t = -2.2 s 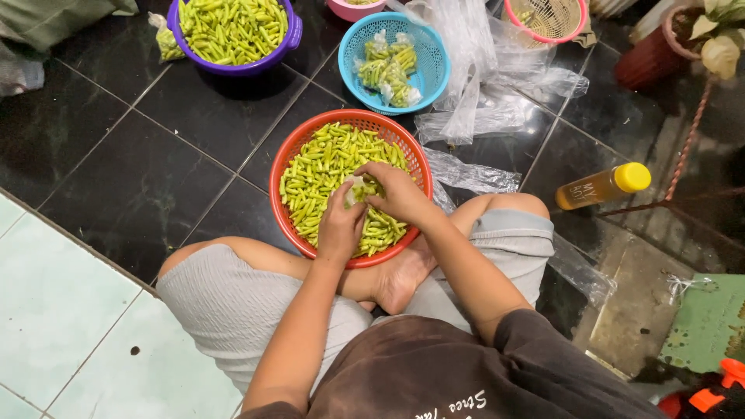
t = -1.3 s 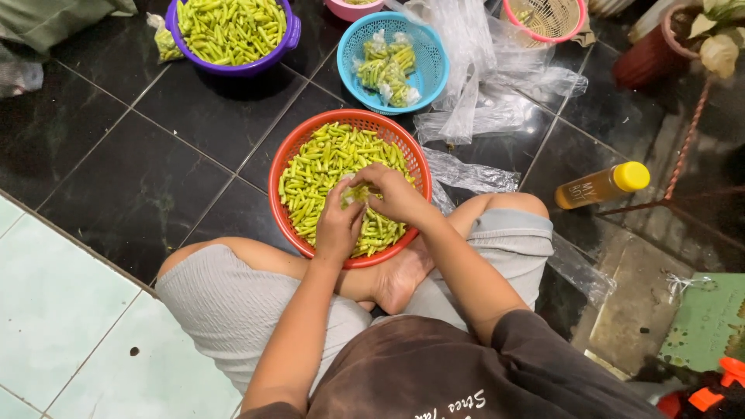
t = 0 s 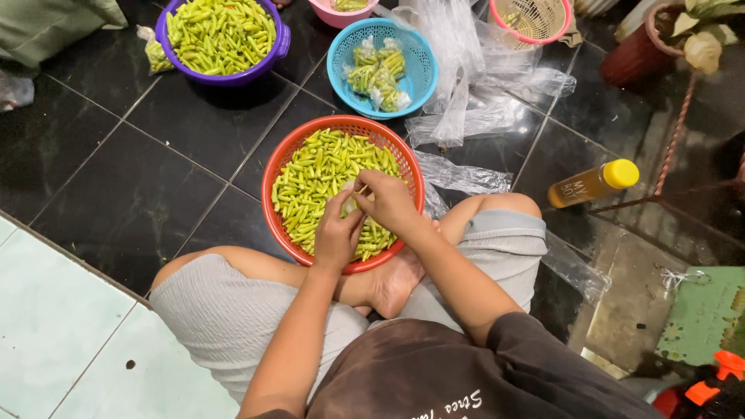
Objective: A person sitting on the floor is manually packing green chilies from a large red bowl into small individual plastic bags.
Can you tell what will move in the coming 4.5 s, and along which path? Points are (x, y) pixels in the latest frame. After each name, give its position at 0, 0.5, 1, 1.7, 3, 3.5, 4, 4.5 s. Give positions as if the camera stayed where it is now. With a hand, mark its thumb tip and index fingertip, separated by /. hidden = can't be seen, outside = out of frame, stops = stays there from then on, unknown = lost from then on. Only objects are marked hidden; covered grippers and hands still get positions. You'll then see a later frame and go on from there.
clear plastic bag of chilies: (350, 200) (346, 193) (329, 189) (339, 192) (347, 197) (354, 196) stops
handful of green chilies: hidden hidden (351, 206) (368, 199) (351, 203) hidden hidden hidden
left hand: (364, 216)/(362, 214) (347, 217)/(347, 212) (334, 210)/(333, 203) (343, 212)/(344, 209) (360, 217)/(362, 213) (360, 216)/(361, 211) (362, 217)/(359, 216) (363, 218)/(361, 217)
right hand: (357, 200)/(357, 192) (368, 189)/(357, 182) (353, 219)/(349, 197) (372, 211)/(363, 193) (359, 203)/(352, 195) (367, 168)/(355, 165) (369, 197)/(366, 180) (366, 205)/(362, 202)

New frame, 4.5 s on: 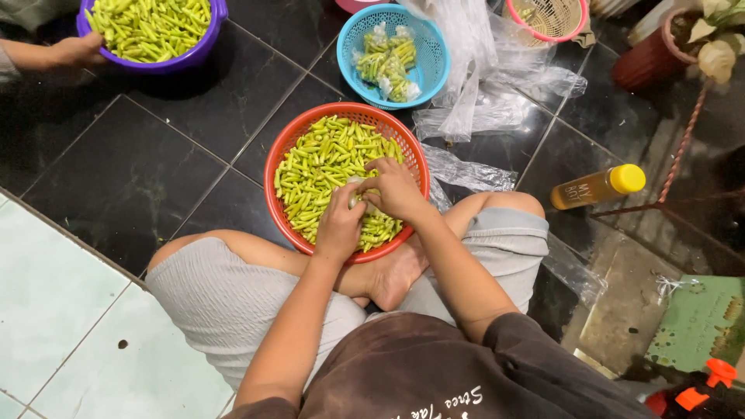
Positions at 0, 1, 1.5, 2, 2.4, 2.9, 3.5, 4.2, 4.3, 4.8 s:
clear plastic bag of chilies: (357, 192) (336, 173) (333, 169) (351, 179) (359, 183) (352, 185) (352, 184) (355, 185) (352, 185) (334, 169)
handful of green chilies: hidden hidden (366, 196) (396, 186) (389, 163) (360, 181) (363, 184) hidden hidden hidden
left hand: (363, 209)/(362, 208) (345, 196)/(346, 189) (342, 191)/(342, 187) (354, 200)/(355, 197) (361, 204)/(363, 200) (360, 205)/(363, 200) (360, 203)/(361, 199) (362, 207)/(362, 201) (355, 204)/(357, 200) (342, 188)/(342, 186)
right hand: (367, 196)/(363, 192) (360, 223)/(363, 190) (372, 220)/(364, 187) (398, 161)/(389, 162) (398, 127)/(384, 136) (359, 161)/(346, 168) (373, 175)/(360, 166) (369, 173)/(373, 155) (375, 168)/(378, 153) (361, 216)/(362, 185)

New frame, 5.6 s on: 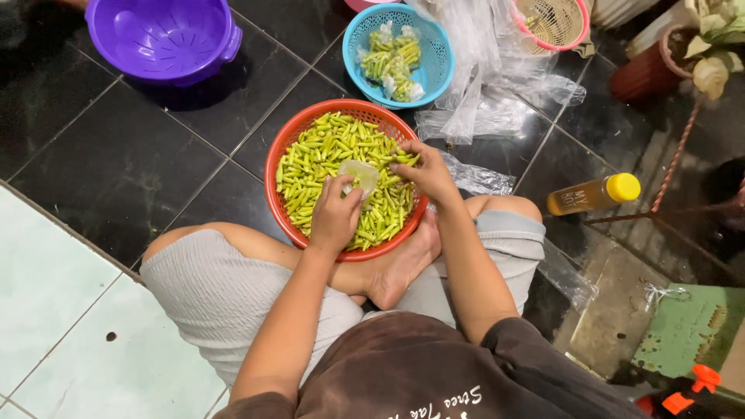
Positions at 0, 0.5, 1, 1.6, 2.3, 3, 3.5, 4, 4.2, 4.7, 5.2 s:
clear plastic bag of chilies: (359, 179) (351, 182) (354, 179) (357, 178) (366, 195) (399, 253) (376, 207) (388, 193) (402, 188) (354, 204) (328, 160)
handful of green chilies: (404, 159) (360, 181) (366, 179) hidden hidden hidden hidden hidden hidden hidden hidden
left hand: (361, 198)/(359, 195) (364, 198)/(359, 196) (361, 198)/(359, 200) (362, 199)/(363, 193) (347, 190)/(348, 187) (381, 250)/(389, 251) (375, 235)/(358, 192) (366, 232)/(379, 214) (365, 227)/(374, 219) (358, 220)/(335, 206) (325, 184)/(336, 191)
right hand: (392, 169)/(395, 151) (365, 192)/(356, 178) (369, 190)/(362, 168) (363, 192)/(363, 188) (379, 193)/(383, 192) (385, 211)/(364, 189) (396, 206)/(395, 205) (400, 166)/(401, 165) (443, 149)/(454, 148) (369, 212)/(364, 196) (359, 207)/(359, 203)

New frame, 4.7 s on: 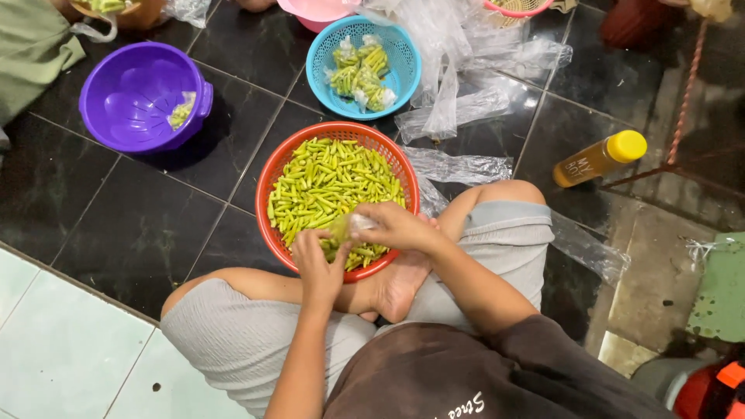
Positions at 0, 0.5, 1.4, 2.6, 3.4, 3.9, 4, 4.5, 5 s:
clear plastic bag of chilies: (343, 233) (310, 196) (364, 231) (352, 229) (359, 231) (363, 214) (361, 169) (360, 47) (360, 47)
long clear plastic bag: (459, 168) (459, 168) (459, 168) (459, 168) (459, 168) (459, 168) (459, 168) (468, 167) (362, 168)
left hand: (354, 245)/(331, 235) (315, 217)/(327, 221) (356, 239)/(363, 230) (342, 224)/(337, 215) (353, 227)/(354, 226) (323, 219)/(320, 218) (320, 218)/(316, 216) (320, 217)/(318, 214) (352, 223)/(316, 198)
right hand: (359, 237)/(352, 221) (350, 234)/(351, 229) (355, 222)/(349, 214) (345, 221)/(343, 215) (350, 216)/(350, 205) (350, 194)/(352, 192) (362, 148)/(364, 142) (417, 165)/(419, 139) (364, 185)/(361, 178)

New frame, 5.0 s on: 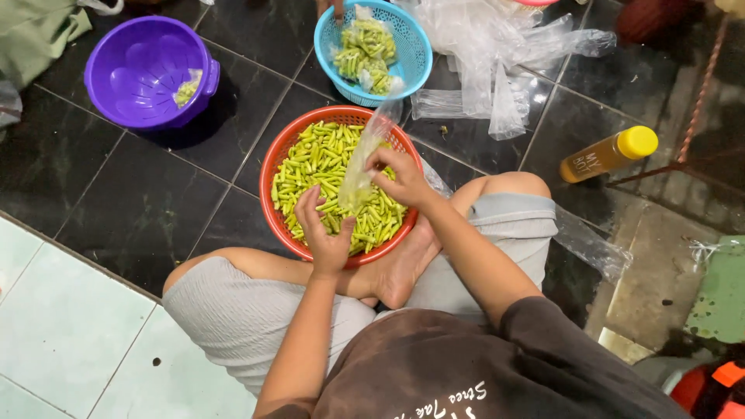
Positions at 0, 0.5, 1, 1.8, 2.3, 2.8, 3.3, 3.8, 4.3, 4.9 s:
long clear plastic bag: (367, 157) (339, 165) (340, 180) (339, 206) (347, 209) (343, 214) (380, 214) (295, 199) (298, 191) (326, 196)
left hand: (355, 212)/(320, 186) (354, 217)/(352, 217) (348, 210)/(348, 223) (341, 215)/(341, 212) (357, 219)/(347, 214) (351, 217)/(351, 206) (380, 239)/(379, 236) (312, 216)/(314, 213) (313, 208)/(311, 205) (337, 212)/(332, 213)
right hand: (368, 174)/(365, 167) (361, 201)/(367, 196) (356, 215)/(358, 204) (357, 214)/(352, 200) (358, 208)/(357, 194) (357, 215)/(354, 210) (384, 205)/(372, 210) (329, 184)/(316, 151) (342, 203)/(343, 181) (366, 210)/(362, 187)

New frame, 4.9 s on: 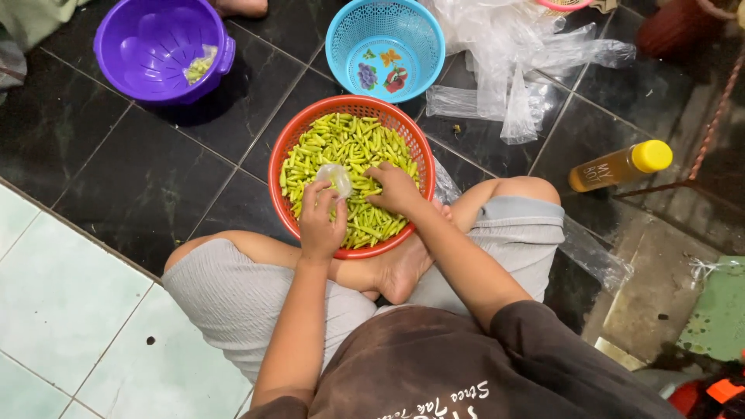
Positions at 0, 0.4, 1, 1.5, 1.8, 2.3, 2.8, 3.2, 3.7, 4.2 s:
long clear plastic bag: (333, 182) (346, 185) (350, 187) (343, 185) (348, 185) stops
handful of green chilies: (369, 186) (383, 173) (384, 163) (361, 182) (358, 182) (357, 183) (359, 181) (356, 189) (357, 189) (359, 195)
left hand: (343, 198)/(338, 199) (352, 204)/(351, 199) (358, 204)/(359, 202) (358, 203)/(359, 200) (364, 207)/(367, 203) (362, 205)/(365, 201) (365, 205)/(365, 201) (366, 208)/(368, 206) stops
right hand: (369, 200)/(366, 176) (381, 186)/(377, 163) (379, 179)/(375, 154) (372, 194)/(357, 176) (366, 194)/(352, 172) (359, 195)/(353, 182) (360, 189)/(358, 173) (366, 188)/(352, 177) (359, 190)/(356, 177) (362, 181)/(362, 167)

